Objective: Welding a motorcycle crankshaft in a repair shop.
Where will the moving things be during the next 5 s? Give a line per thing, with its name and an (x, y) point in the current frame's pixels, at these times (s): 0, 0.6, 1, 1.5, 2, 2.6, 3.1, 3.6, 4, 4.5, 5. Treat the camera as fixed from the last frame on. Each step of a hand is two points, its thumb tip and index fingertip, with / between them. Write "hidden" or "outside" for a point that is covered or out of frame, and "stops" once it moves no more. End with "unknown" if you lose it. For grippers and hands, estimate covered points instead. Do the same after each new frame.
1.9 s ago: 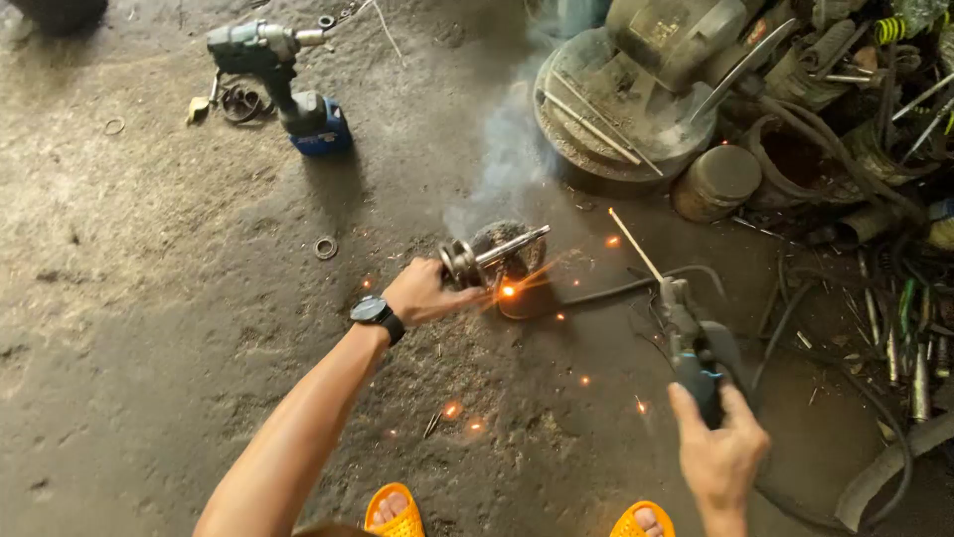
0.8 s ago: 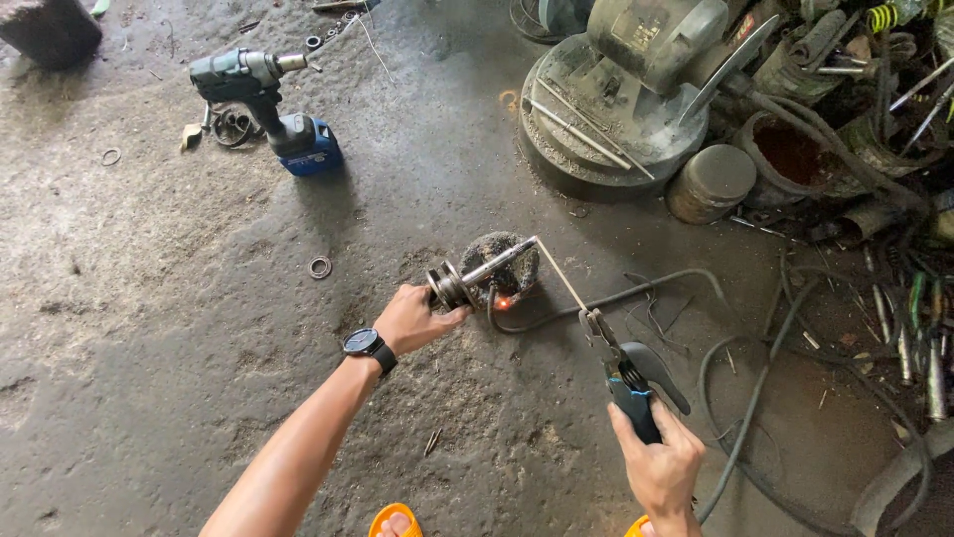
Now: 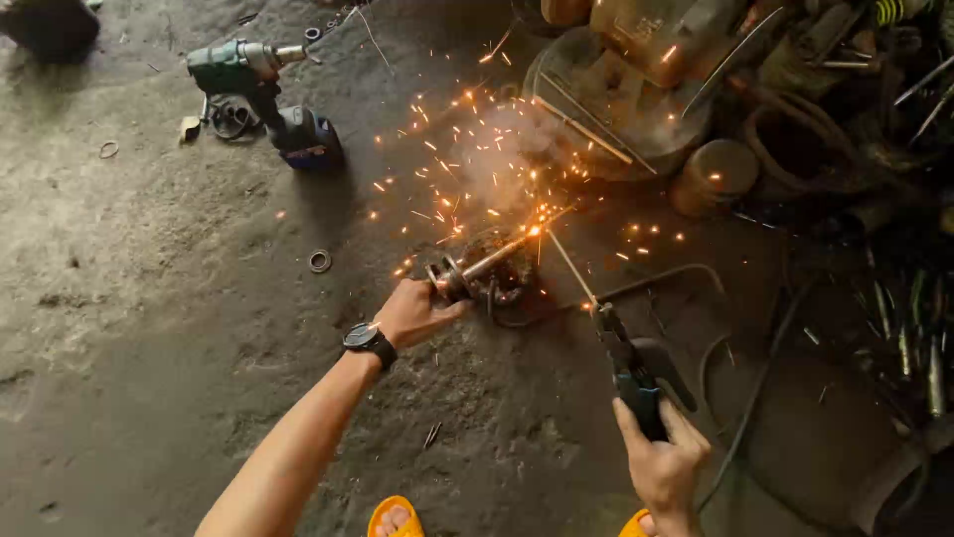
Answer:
left hand: (464, 306)/(456, 293) (466, 295)/(444, 309) (450, 305)/(462, 275) (463, 293)/(442, 306) (452, 273)/(433, 299) (451, 289)/(455, 276) (445, 266)/(425, 298) (446, 263)/(421, 308) (438, 276)/(430, 300) (460, 286)/(444, 291) (456, 275)/(432, 302)
right hand: (623, 402)/(646, 383) (617, 401)/(636, 385) (613, 399)/(640, 378) (617, 396)/(636, 380) (615, 397)/(631, 382) (613, 399)/(627, 381) (613, 398)/(627, 384) (610, 395)/(629, 378) stops

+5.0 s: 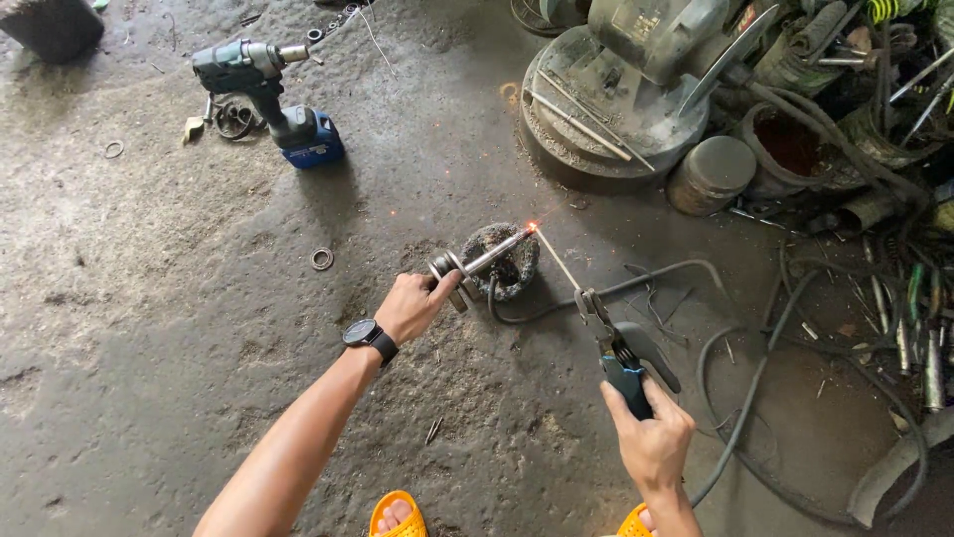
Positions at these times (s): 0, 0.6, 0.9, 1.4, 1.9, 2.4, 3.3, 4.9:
left hand: (455, 275)/(432, 302) (465, 292)/(449, 299) (463, 288)/(445, 298) (455, 275)/(434, 309) (445, 305)/(457, 275) (459, 285)/(440, 299) (446, 296)/(457, 283) (436, 300)/(451, 266)

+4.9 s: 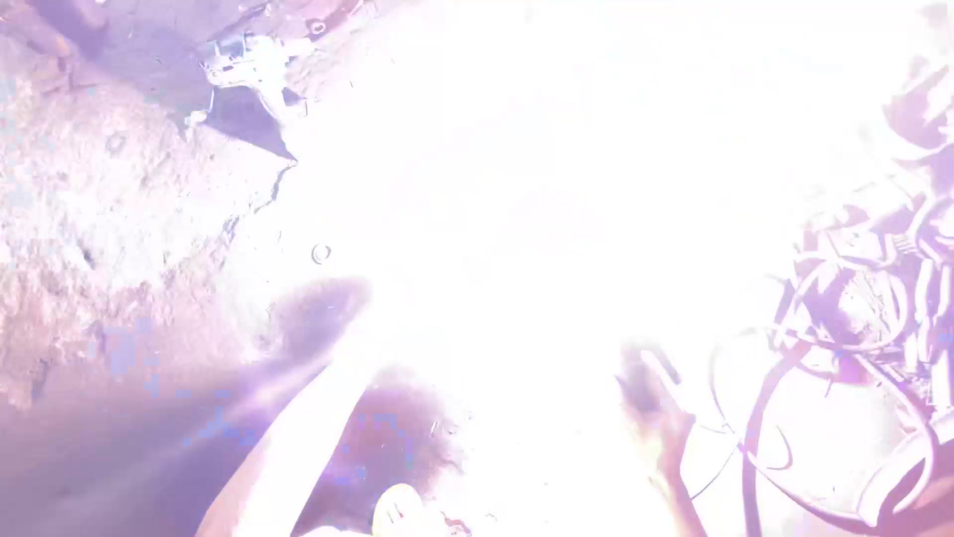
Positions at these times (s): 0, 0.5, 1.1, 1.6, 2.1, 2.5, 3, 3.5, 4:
left hand: (440, 297)/(455, 263) (463, 280)/(453, 289) (456, 269)/(436, 300) (468, 289)/(453, 293) (455, 269)/(428, 299) (450, 263)/(420, 305) (448, 279)/(451, 262) (460, 280)/(449, 291) (450, 265)/(424, 300)

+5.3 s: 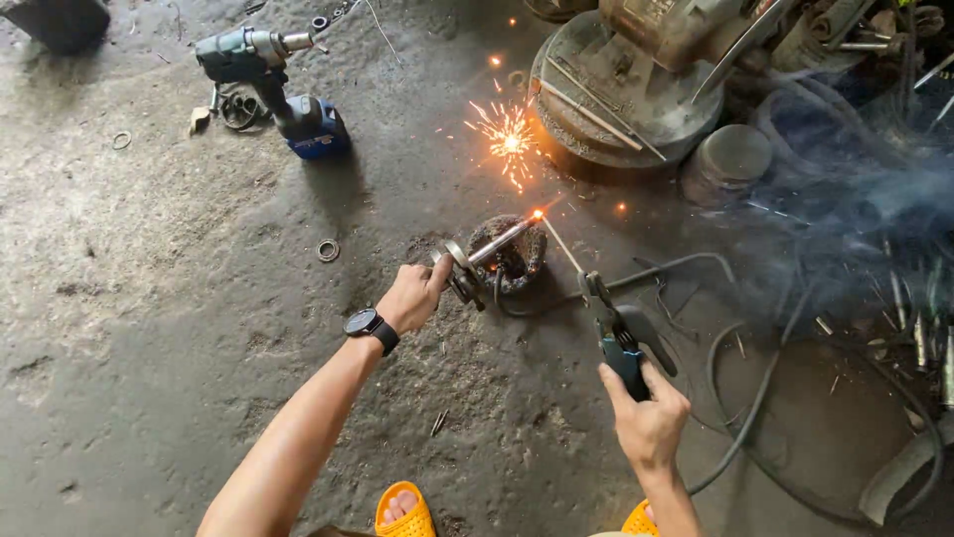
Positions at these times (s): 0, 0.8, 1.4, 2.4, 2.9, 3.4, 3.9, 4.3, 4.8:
metal motorcycle crankshaft: (456, 268) (456, 273) (455, 277) (414, 333) (429, 364) (394, 368) (416, 377) (444, 345) (429, 343)
blue electrode holder with welding rod: (617, 339) (656, 408) (677, 447) (569, 349) (576, 331) stops
small metal chipping hammer: (589, 115) (589, 115) (589, 115) (589, 115) (589, 115) (589, 115) (579, 83) (608, 166) (417, 239)
left hand: (449, 258)/(424, 293) (446, 296)/(450, 254) (452, 272)/(427, 303) (422, 358)/(419, 352) (443, 391)/(437, 369) (395, 392)/(406, 399) (423, 377)/(432, 396) (439, 349)/(453, 369) (420, 339)/(444, 358)
right hand: (606, 368)/(624, 355) (610, 368)/(629, 346) (669, 472)/(682, 453) (584, 410)/(605, 385) (649, 435)/(662, 417) (645, 156)/(646, 144) (620, 122)/(620, 120) (612, 172)/(609, 173) (436, 232)/(435, 237)

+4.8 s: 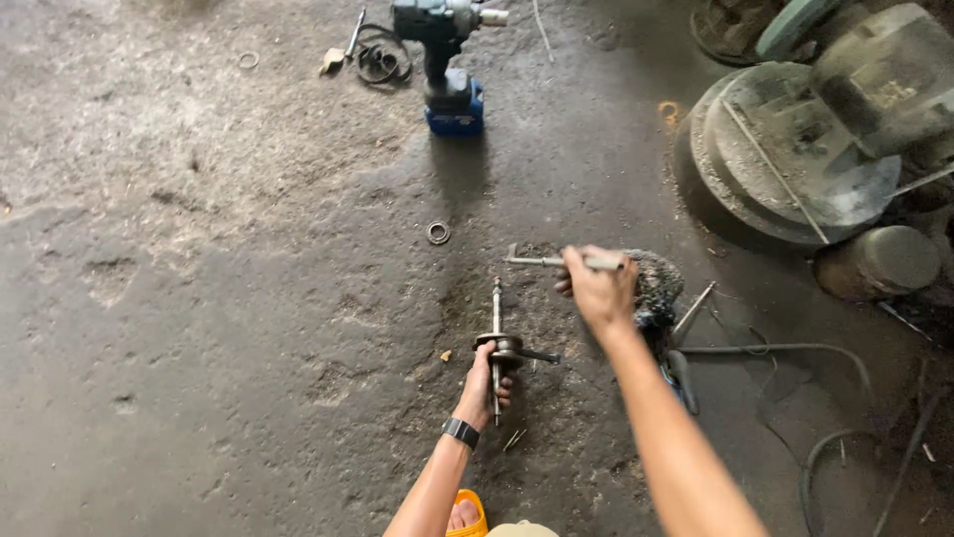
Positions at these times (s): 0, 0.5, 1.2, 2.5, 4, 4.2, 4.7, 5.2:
small metal chipping hammer: (563, 261) (533, 308) (527, 299) (532, 291) stops
left hand: (491, 343)/(510, 368) (483, 334)/(516, 363) (481, 331)/(513, 362) (507, 336)/(500, 367) (489, 332)/(509, 361) (470, 335)/(516, 356) (473, 343)/(518, 351) (466, 336)/(516, 357)
right hand: (570, 253)/(562, 256) (541, 312)/(535, 301) (534, 299)/(527, 290) (538, 297)/(531, 290) (542, 291)/(534, 283) stops

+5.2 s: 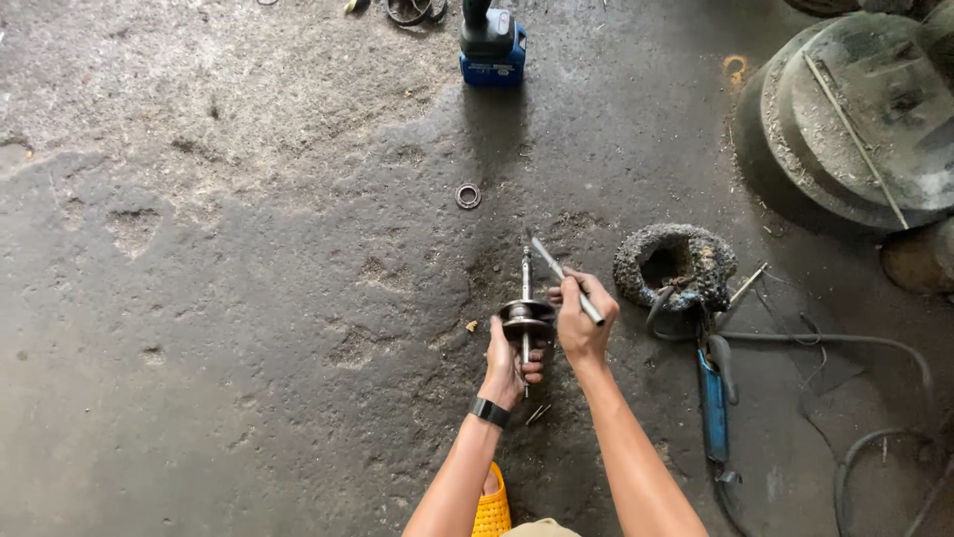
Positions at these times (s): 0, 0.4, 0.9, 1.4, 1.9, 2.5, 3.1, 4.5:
metal motorcycle crankshaft: (526, 318) (512, 338) (487, 376) (482, 389) (480, 363) (494, 306) (492, 308) (490, 315)
small metal chipping hammer: (566, 279) (582, 288) (551, 312) (551, 312) (583, 308) (604, 295) (583, 302) (593, 315)
left hand: (488, 316)/(540, 343) (486, 337)/(515, 370) (475, 404)/(467, 422) (477, 417)/(479, 420) (495, 377)/(470, 389) (496, 340)/(476, 322) (500, 339)/(474, 324) (503, 337)/(479, 333)
right hand: (570, 278)/(563, 268) (585, 312)/(583, 286) (611, 321)/(612, 305) (560, 330)/(570, 332) (593, 348)/(601, 351) (604, 295)/(601, 284) (588, 300)/(580, 291) (586, 317)/(589, 306)

